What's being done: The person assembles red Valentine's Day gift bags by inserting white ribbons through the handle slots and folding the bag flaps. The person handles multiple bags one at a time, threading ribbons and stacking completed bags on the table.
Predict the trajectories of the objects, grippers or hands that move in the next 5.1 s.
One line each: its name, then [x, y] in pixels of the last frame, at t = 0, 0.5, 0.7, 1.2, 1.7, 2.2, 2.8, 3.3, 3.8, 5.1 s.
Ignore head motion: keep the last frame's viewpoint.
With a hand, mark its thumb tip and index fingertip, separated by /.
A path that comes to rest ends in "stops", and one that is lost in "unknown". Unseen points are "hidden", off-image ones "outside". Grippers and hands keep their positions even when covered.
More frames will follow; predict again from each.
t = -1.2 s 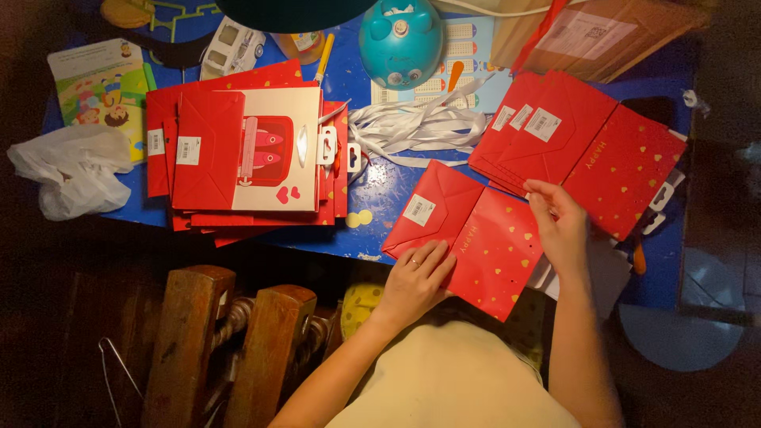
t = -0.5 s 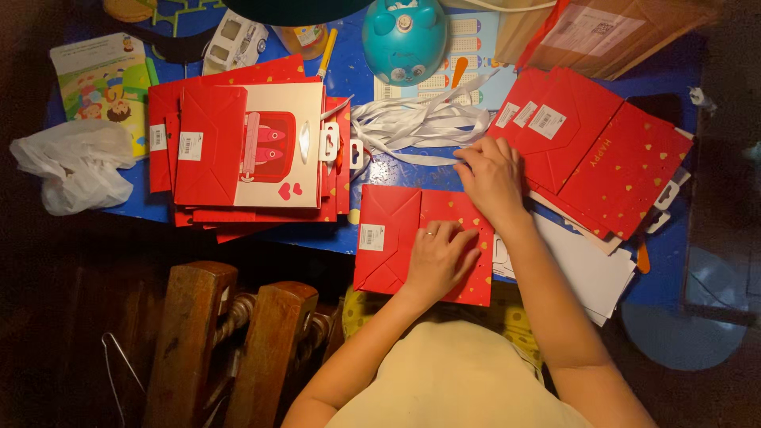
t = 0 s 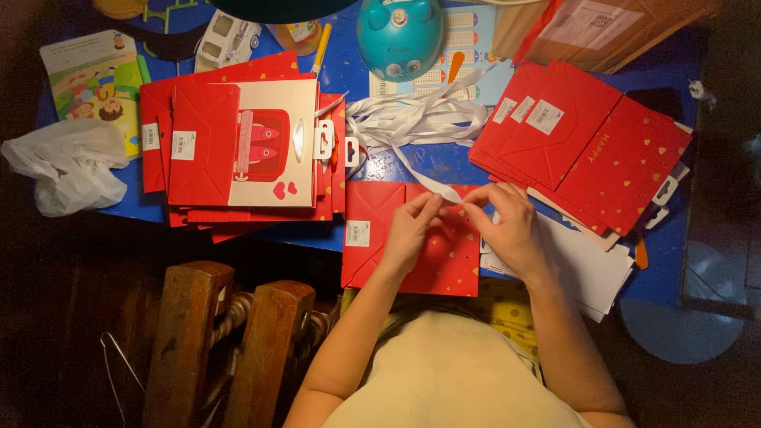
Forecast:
white ribbon: [433, 185] [471, 210] [535, 222] [619, 240] [563, 270] [566, 284] [537, 280] [421, 243] [440, 262] [444, 237]
left hand: [439, 198]/[450, 190] [411, 185]/[425, 181] [420, 185]/[435, 184] [478, 273]/[465, 245] [439, 259]/[441, 252] [440, 267]/[443, 257] [413, 245]/[416, 244] [381, 205]/[384, 203] [447, 227]/[449, 218] [436, 208]/[448, 219]
right hand: [469, 207]/[473, 202] [559, 243]/[559, 231] [671, 276]/[666, 272] [531, 239]/[537, 234] [460, 262]/[463, 258] [456, 268]/[461, 264] [461, 262]/[455, 249] [465, 272]/[449, 264] [472, 249]/[485, 215] [497, 217]/[496, 219]

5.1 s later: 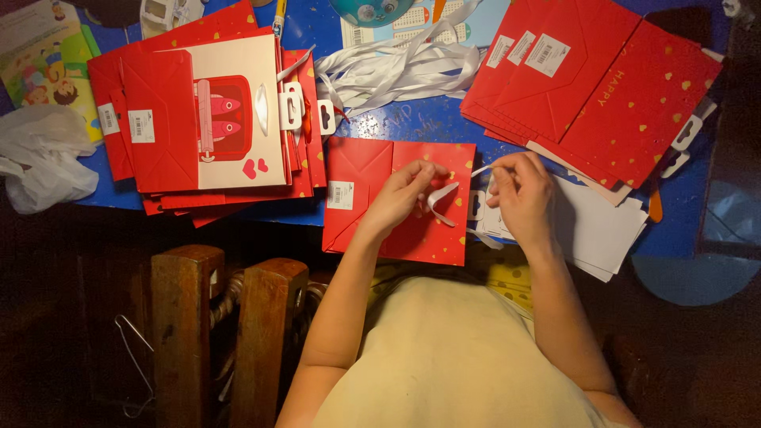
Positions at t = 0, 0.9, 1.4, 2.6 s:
red gift bag with gold hearts: [398, 200] [405, 207] [406, 218] [424, 174]
white ribbon: [440, 197] [450, 210] hidden hidden
left hand: [429, 166]/[444, 177] [452, 232]/[457, 189] [412, 248]/[428, 201] [502, 196]/[463, 149]
right hand: [497, 171]/[496, 173] [458, 247]/[460, 248] [493, 310]/[477, 262] [492, 214]/[488, 210]

